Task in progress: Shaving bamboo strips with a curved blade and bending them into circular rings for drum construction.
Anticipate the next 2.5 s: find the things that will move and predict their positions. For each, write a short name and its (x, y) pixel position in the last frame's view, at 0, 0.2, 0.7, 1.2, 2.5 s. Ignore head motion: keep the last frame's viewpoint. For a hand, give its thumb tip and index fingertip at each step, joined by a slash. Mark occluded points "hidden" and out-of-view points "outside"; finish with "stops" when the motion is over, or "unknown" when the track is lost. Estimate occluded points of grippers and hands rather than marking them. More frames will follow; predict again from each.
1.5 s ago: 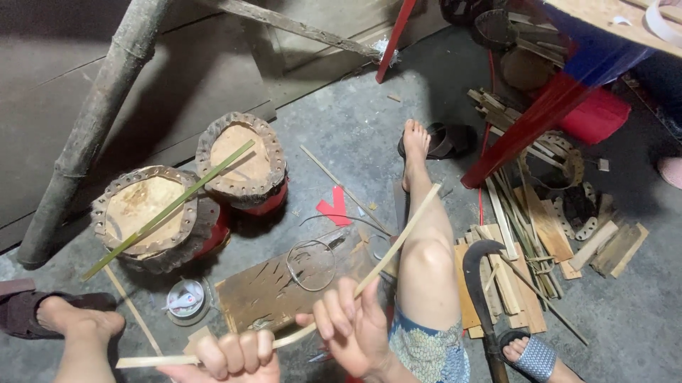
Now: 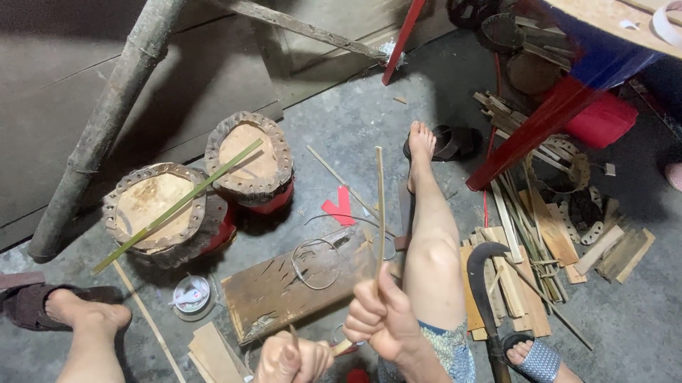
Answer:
pale shaved bamboo strip: (343, 347) (307, 339) (333, 354) (333, 342) (303, 345)
left hand: (285, 343)/outside (193, 337)/(245, 365) (277, 327)/(292, 371) (250, 315)/(281, 355) (149, 359)/(201, 379)
right hand: (385, 262)/(382, 310) (383, 263)/(368, 309) (371, 272)/(374, 323) (382, 262)/(376, 312) (425, 251)/(414, 277)

